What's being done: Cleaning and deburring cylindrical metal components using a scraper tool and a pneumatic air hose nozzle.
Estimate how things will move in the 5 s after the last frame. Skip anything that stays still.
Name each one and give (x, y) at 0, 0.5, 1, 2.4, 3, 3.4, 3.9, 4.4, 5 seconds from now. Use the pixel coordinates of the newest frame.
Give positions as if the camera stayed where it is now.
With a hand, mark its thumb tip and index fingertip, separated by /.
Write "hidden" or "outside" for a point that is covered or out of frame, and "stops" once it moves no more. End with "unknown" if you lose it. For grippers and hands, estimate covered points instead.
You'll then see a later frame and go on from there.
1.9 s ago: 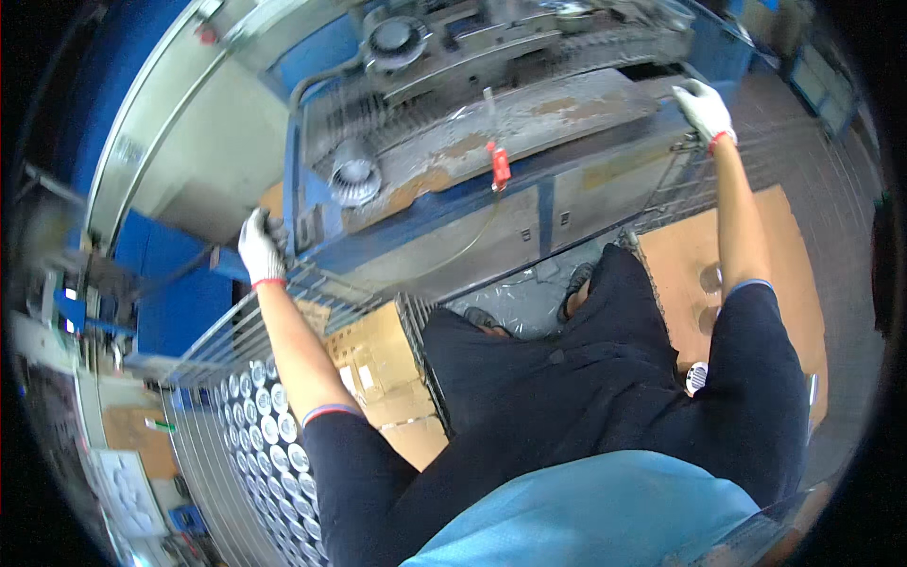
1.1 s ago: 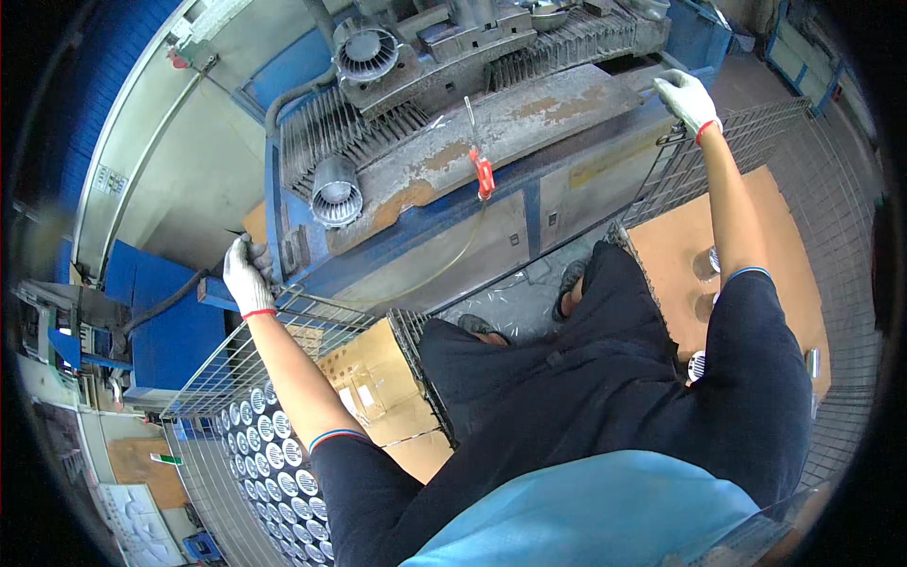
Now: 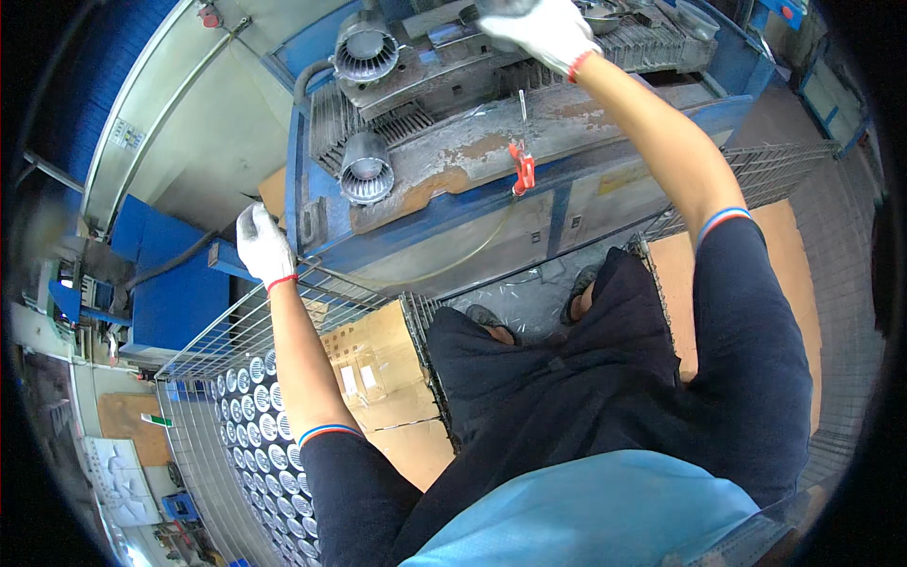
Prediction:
finned metal cylinder: (502, 17) (588, 90) hidden (588, 78) stops
finned metal cylinder: (366, 47) (366, 47) (425, 37) (464, 24) (465, 25) (466, 26) hidden hidden hidden
finned metal cylinder: (366, 169) (366, 169) (366, 169) (364, 168) (366, 144) (333, 81) (340, 64) (332, 63) (328, 63)
left hand: (259, 206)/(258, 204) (326, 90)/(290, 91) (378, 32)/(386, 13) (360, 182)/(335, 165) (326, 175)/(323, 139) (309, 90)/(302, 65) (320, 69)/(305, 64) (313, 73)/(298, 73) (310, 69)/(294, 66)
right hand: (487, 20)/outside (607, 110)/(582, 59) (547, 66)/outside (480, 12)/outside (474, 22)/outside (579, 18)/outside (697, 105)/(701, 92) stops

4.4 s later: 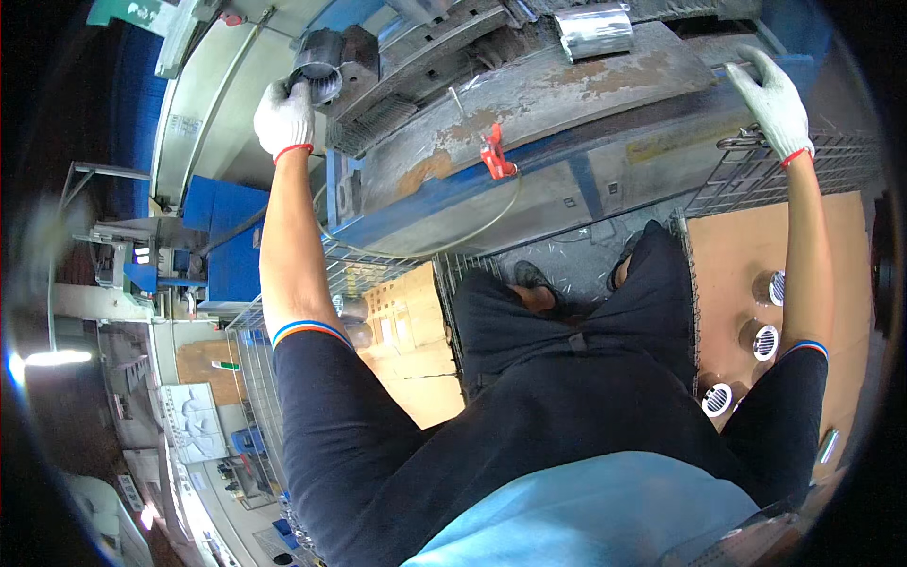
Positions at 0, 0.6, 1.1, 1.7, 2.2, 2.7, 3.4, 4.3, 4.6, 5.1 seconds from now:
left hand: (302, 82)/(292, 82) (297, 80)/(286, 78) (403, 15)/outside (436, 11)/outside (429, 21)/(364, 12) (424, 276)/(399, 261) (461, 352)/(433, 343) stops
right hand: (731, 68)/(741, 51) (728, 65)/(738, 47) (728, 64)/(738, 48) (736, 66)/(751, 55) (734, 63)/(749, 53) (734, 59)/(743, 45) (505, 5)/outside (408, 1)/outside outside (727, 46)/(737, 35)

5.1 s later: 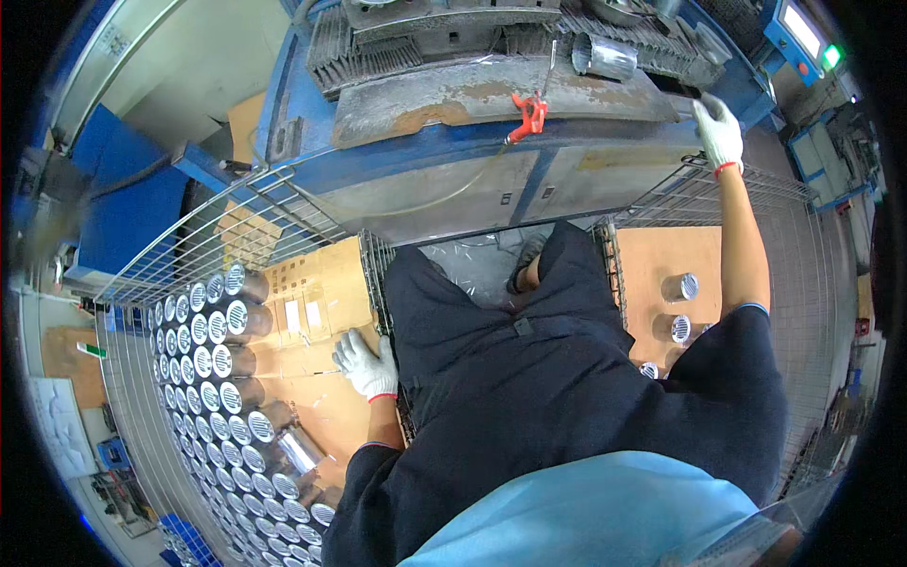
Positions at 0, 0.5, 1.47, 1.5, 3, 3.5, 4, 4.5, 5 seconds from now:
finned metal cylinder: (299, 449) (299, 449) (304, 452) (304, 458) (372, 85) (383, 79) stops
left hand: (383, 342)/(349, 332) (380, 361)/(349, 353) (316, 461)/(285, 456) (319, 464)/(287, 461) (354, 82)/(345, 62) (233, 114)/(238, 126) (237, 114)/(243, 128) (243, 114)/(248, 123) (247, 114)/(252, 122)
right hand: (692, 101)/(698, 96) (687, 107)/(688, 107) (684, 106)/(687, 100) (680, 105)/(683, 100) (680, 112)/(686, 107) (681, 60)/(691, 49) outside (650, 22)/(652, 17) (662, 17)/(666, 13)

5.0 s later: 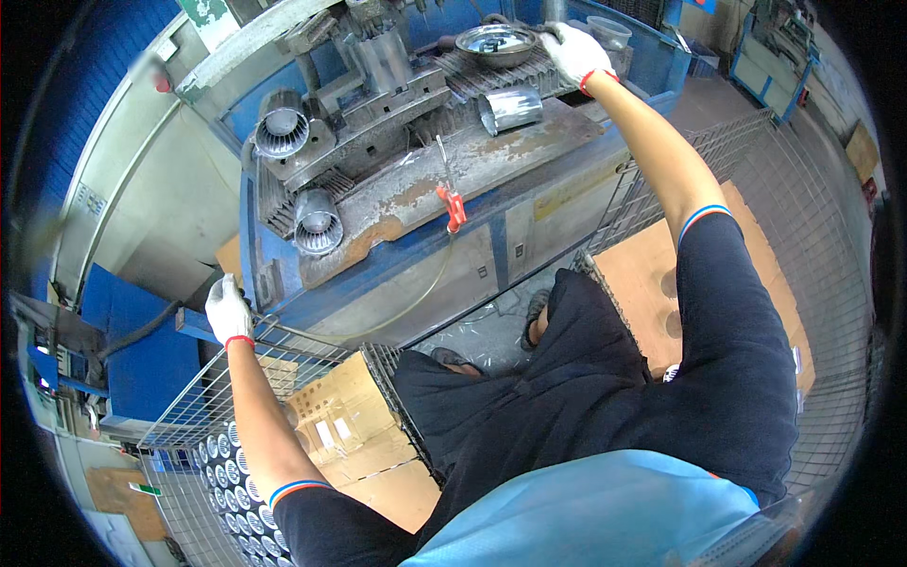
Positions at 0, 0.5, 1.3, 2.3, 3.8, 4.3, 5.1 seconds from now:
red air blow gun: (453, 207) (453, 207) (453, 207) (453, 207) (453, 207) (453, 207) (657, 305)
finned metal cylinder: (510, 109) (510, 109) (510, 109) (510, 109) (518, 122) (683, 209) (691, 301)
left hand: (228, 275)/(235, 280) (231, 275)/(237, 280) (228, 276)/(233, 279) (224, 279)/(231, 284) (222, 279)/(224, 280) (332, 258)/(310, 239) (645, 315)/(630, 305)
right hand: (542, 39)/(546, 31) (542, 43)/(542, 32) outside (518, 35)/(522, 27) (537, 138)/(513, 99) (674, 227)/(672, 193) (680, 320)/(699, 290)

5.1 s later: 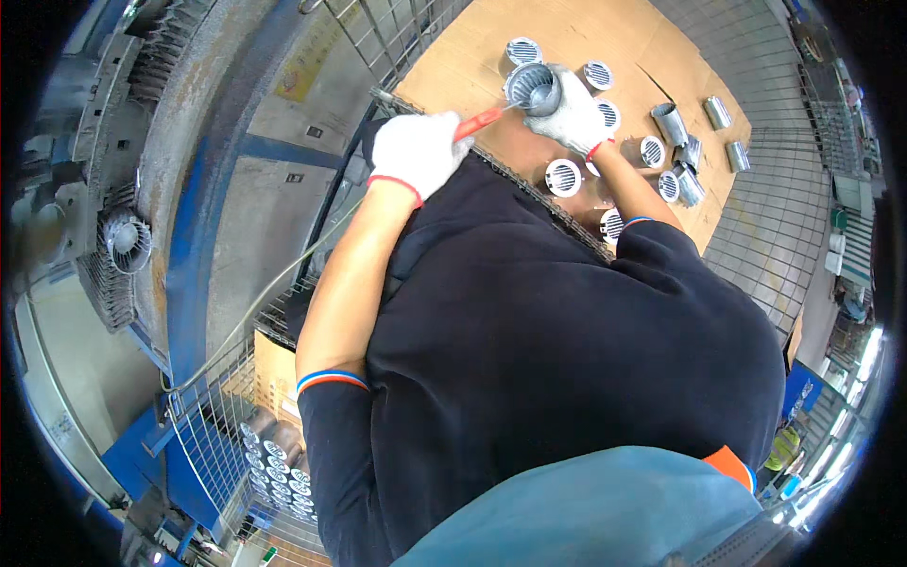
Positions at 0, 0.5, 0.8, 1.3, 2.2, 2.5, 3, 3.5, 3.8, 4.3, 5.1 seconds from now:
red air blow gun: (476, 123) (511, 132) (504, 132) (503, 123) (490, 133) (497, 132) (212, 225) (146, 274) (169, 221) (179, 199) (179, 199)
finned metal cylinder: (534, 89) (550, 97) (543, 96) (530, 103) (533, 101) (530, 105) (637, 97) (635, 117) (635, 120) hidden hidden
left hand: (470, 139)/(444, 135) (502, 150)/(482, 144) (496, 150)/(475, 146) (498, 141)/(477, 137) (484, 151)/(463, 147) (484, 149)/(464, 146) (240, 217)/(223, 211) (165, 241)/(153, 251) (199, 197)/(167, 218) (286, 354)/(271, 365) (252, 374)/(239, 376)
right hand: (531, 117)/(545, 69) (538, 112)/(553, 85) (534, 110)/(550, 83) (525, 120)/(535, 88) (527, 118)/(537, 85) (526, 126)/(538, 84) (643, 102)/(647, 86) (632, 121)/(620, 91) (607, 65)/(609, 42) (476, 24)/(475, 0) outside

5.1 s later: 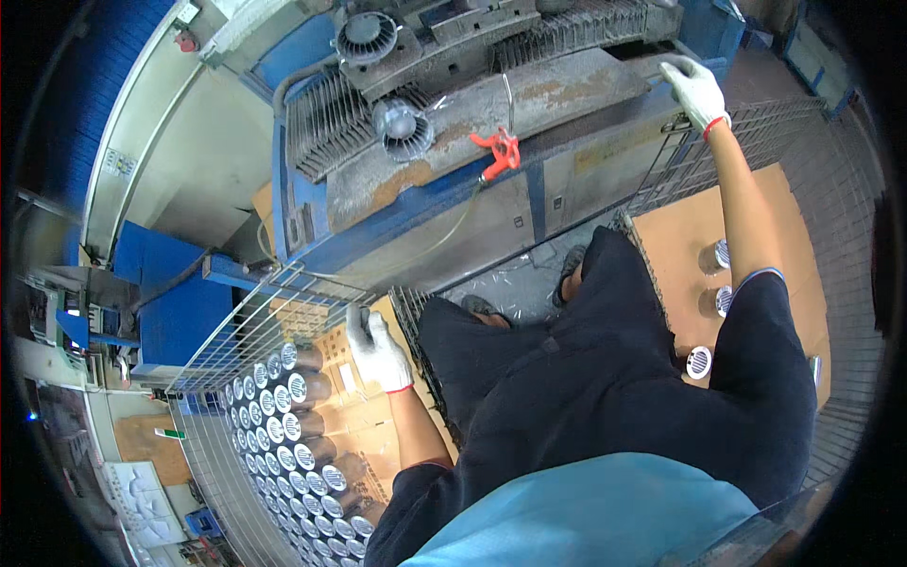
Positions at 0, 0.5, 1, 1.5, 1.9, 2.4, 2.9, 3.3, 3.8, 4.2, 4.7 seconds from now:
finned metal cylinder: hidden outside outside outside outside outside outside outside outside outside (417, 21)
left hand: (375, 318)/(356, 308) (404, 288)/(385, 279) (400, 294)/(375, 289) (408, 297)/(406, 286) (407, 299)/(403, 287) (405, 301)/(401, 287) (396, 312)/(395, 298) (389, 324)/(390, 310) (382, 336)/(381, 323) (386, 344)/(384, 333) (394, 345)/(389, 332)
right hand: (662, 67)/(663, 62) (659, 68)/(659, 70) (658, 70)/(661, 69) (660, 68)/(661, 68) (661, 69)/(662, 67) (661, 68)/(662, 66) (662, 67)/(662, 67) (665, 68)/(666, 66) (627, 50)/(639, 20) outside (386, 4)/outside

